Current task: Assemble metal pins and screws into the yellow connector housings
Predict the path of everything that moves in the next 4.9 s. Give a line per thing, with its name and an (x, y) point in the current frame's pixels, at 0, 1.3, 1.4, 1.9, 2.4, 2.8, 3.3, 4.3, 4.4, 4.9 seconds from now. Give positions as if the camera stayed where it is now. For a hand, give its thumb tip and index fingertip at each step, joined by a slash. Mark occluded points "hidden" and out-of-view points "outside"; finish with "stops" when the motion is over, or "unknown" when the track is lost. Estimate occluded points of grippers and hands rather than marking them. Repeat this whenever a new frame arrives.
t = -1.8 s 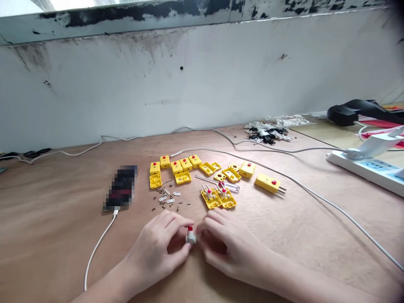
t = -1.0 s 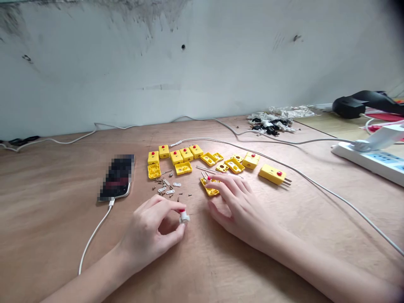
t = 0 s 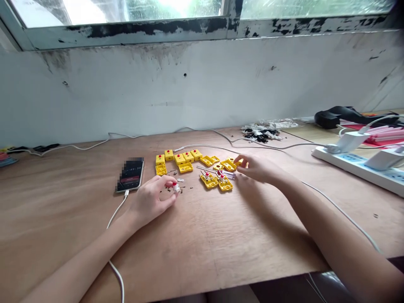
white switch with red button: (176, 188) (187, 194) (186, 197) (194, 193) (195, 194) (196, 192) (198, 188) (200, 185) (201, 186) (197, 189)
left hand: (173, 191)/(175, 184) (184, 194)/(188, 189) (187, 196)/(189, 191) (145, 180)/(121, 161) (148, 178)/(138, 159) (169, 205)/(174, 199) (159, 186)/(162, 183) (175, 173)/(176, 176) (177, 175)/(177, 177) (187, 191)/(191, 191)
right hand: (238, 169)/(237, 168) (188, 193)/(181, 188) (188, 196)/(181, 192) (196, 196)/(193, 196) (199, 195)/(191, 194) (203, 194)/(197, 193) (203, 188)/(202, 191) (204, 186)/(202, 188) (205, 186)/(200, 186) (202, 191)/(197, 191)

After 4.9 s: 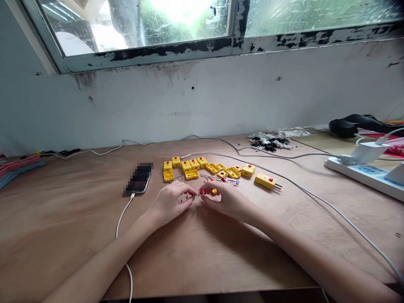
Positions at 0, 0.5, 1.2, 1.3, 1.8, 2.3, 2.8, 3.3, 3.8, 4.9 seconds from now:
white switch with red button: (201, 194) (199, 194) (199, 195) (199, 198) (203, 198) (207, 189) (204, 192) (201, 191) (203, 190) (194, 207)
left hand: (192, 196)/(196, 196) (193, 196)/(196, 196) (169, 176)/(170, 174) (168, 179)/(170, 177) (206, 215)/(202, 214) (198, 198)/(199, 198) (199, 192)/(196, 190) (200, 195)/(198, 193) (196, 193)/(198, 193) (187, 212)/(192, 212)
right hand: (206, 197)/(202, 196) (204, 195)/(200, 194) (205, 197)/(203, 197) (205, 199)/(202, 198) (208, 201)/(202, 200) (210, 192)/(205, 191) (206, 196)/(207, 197) (203, 195)/(202, 196) (203, 193)/(202, 194) (205, 207)/(193, 194)

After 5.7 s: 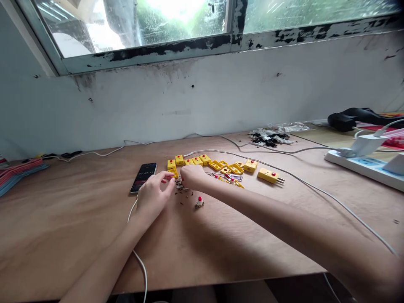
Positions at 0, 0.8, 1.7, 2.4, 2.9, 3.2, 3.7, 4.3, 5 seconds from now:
left hand: (172, 180)/(173, 178) (198, 210)/(193, 203) (196, 204)/(196, 205) (199, 204)/(201, 198) (198, 204)/(203, 195) (198, 204)/(203, 198) (198, 203)/(202, 198) (199, 203)/(202, 198) (196, 203)/(196, 201)
right hand: (185, 183)/(183, 182) (219, 199)/(213, 202) (211, 200)/(208, 203) (211, 202)/(210, 206) (210, 200)/(212, 207) (211, 201)/(213, 209) (212, 202)/(211, 209) (212, 202)/(209, 208) (203, 200)/(195, 196)

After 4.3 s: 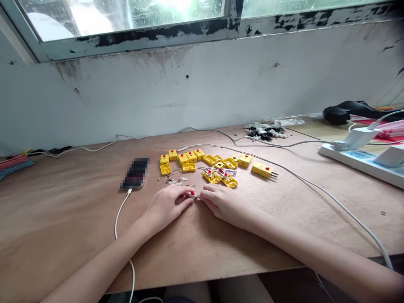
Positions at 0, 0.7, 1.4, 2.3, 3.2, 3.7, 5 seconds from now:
white switch with red button: (193, 195) (191, 194) (194, 193) (195, 191) (228, 168) (227, 170) (197, 193)
yellow connector housing half: (165, 169) (165, 169) (165, 169) (165, 169) (165, 167) (198, 202) (196, 199)
left hand: (191, 199)/(194, 194) (188, 199)/(188, 197) (189, 190)/(191, 193) (165, 177)/(168, 177) (169, 170)/(163, 163) (198, 213)/(199, 190) (188, 198)/(195, 196)
right hand: (204, 197)/(202, 203) (195, 196)/(187, 192) (193, 188)/(191, 196) (195, 191)/(193, 194) (216, 164)/(213, 165) (215, 166)/(212, 166) (199, 192)/(195, 193)

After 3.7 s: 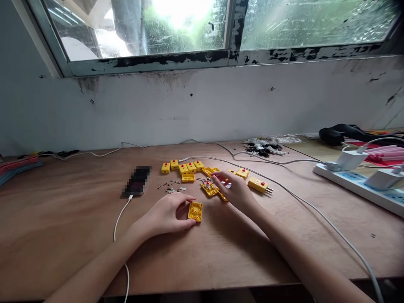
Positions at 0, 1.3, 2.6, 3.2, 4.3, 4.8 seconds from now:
white switch with red button: (224, 183) (195, 203) (195, 205) stops
left hand: (194, 222)/(197, 200) (186, 207)/(192, 205) (190, 208)/(192, 209) (189, 210)/(193, 210) stops
right hand: (213, 178)/(210, 178) (196, 202)/(193, 202) (196, 204)/(194, 205) (193, 206)/(195, 206) (196, 206)/(194, 207) (197, 207)/(196, 207)

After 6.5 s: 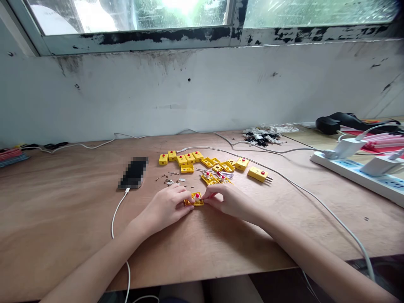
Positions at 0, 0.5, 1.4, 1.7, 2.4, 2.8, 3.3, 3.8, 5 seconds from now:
white switch with red button: (198, 198) (198, 199) (197, 197) (197, 198) (197, 197) (197, 197) (201, 211) (201, 209) (196, 196)
yellow connector housing half: (194, 200) (194, 201) (195, 199) (194, 200) (193, 199) (194, 198) (197, 214) (197, 212) (191, 196)
metal pin: (202, 200) (202, 200) (202, 199) (203, 199) (204, 199) (203, 199) (210, 212) (209, 211) (203, 197)
left hand: (192, 205)/(191, 206) (195, 204)/(201, 197) (196, 200)/(199, 187) (196, 199)/(199, 190) (196, 204)/(195, 193) (197, 204)/(196, 192) (201, 224)/(202, 204) (199, 223)/(200, 211) (192, 204)/(191, 193)
right hand: (208, 200)/(205, 203) (209, 200)/(206, 205) (210, 200)/(204, 204) (213, 202)/(207, 208) (210, 201)/(204, 203) (212, 200)/(208, 206) (211, 180)/(207, 180) (174, 170)/(173, 172) (200, 182)/(203, 182)

